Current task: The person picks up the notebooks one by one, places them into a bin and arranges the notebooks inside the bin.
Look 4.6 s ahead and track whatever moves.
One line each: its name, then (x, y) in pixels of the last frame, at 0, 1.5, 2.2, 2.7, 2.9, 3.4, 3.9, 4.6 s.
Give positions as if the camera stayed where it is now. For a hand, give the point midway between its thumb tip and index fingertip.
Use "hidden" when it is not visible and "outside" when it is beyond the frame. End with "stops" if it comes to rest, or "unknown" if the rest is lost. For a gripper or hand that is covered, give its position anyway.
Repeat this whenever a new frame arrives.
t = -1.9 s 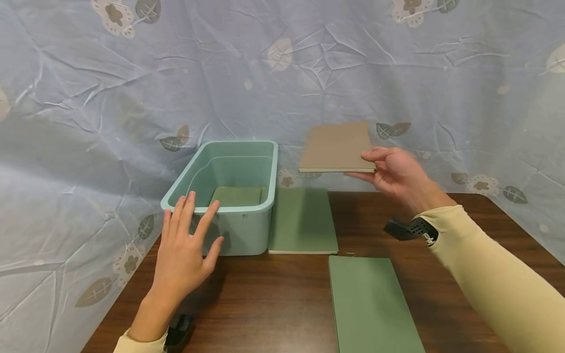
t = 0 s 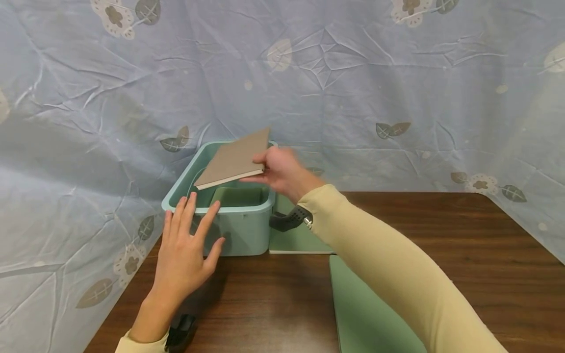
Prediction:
brown notebook: (234, 161) (241, 196) stops
right hand: (244, 156) (250, 172) (232, 178) (255, 186) unknown

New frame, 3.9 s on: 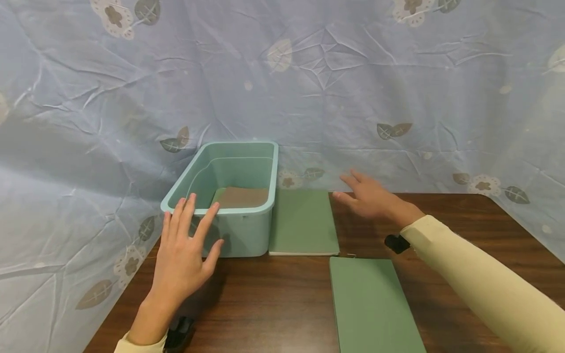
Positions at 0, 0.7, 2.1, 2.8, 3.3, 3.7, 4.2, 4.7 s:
thick green notebook: (304, 222) (304, 222) (304, 219) (304, 219) (305, 215) (312, 211) (319, 199) (324, 177)
right hand: (327, 183) (321, 195) (328, 211) (320, 218) (319, 213) (326, 209) (337, 197) (346, 176)

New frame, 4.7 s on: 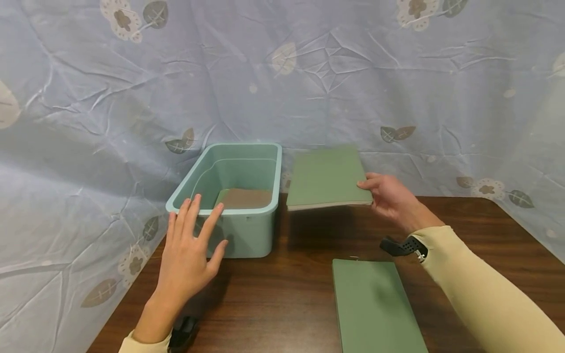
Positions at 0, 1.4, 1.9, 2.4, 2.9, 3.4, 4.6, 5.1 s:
thick green notebook: (328, 178) (295, 164) (267, 171) (243, 176) (247, 179) (246, 189) (245, 194) (245, 194)
right hand: (350, 178) (311, 163) (282, 169) (255, 170) (254, 173) (253, 177) (244, 170) (280, 181)

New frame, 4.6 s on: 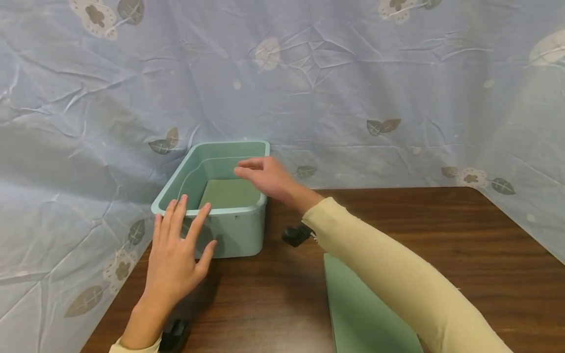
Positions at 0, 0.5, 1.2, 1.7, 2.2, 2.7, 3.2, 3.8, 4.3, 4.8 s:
thin green notebook: (363, 309) (363, 309) (363, 309) (363, 309) (363, 309) (363, 309) (364, 303) (360, 274) (357, 264) (356, 266)
right hand: (230, 169) (266, 179) (298, 200) (316, 258) (317, 270) (317, 292) (317, 311) (314, 273) (316, 258) (329, 256)

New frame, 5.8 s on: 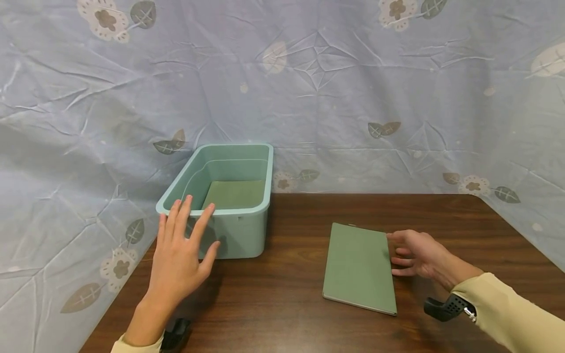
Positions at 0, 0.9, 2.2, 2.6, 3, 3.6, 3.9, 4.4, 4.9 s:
thin green notebook: (359, 267) (352, 264) (311, 250) (293, 249) (291, 249) (291, 247) (291, 246) (299, 234) (310, 202)
right hand: (378, 231) (375, 232) (328, 223) (313, 222) (312, 221) (305, 230) (303, 228) (309, 215) (323, 183)

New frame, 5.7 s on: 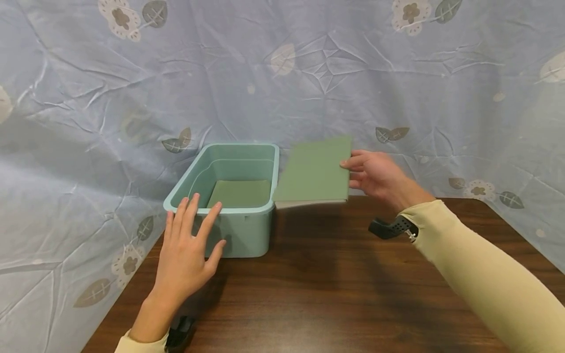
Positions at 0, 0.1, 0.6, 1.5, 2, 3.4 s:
thin green notebook: (314, 172) (310, 171) (299, 159) (268, 155) (238, 173) (236, 194)
right hand: (329, 159) (326, 159) (316, 147) (283, 146) (252, 162) (241, 172)

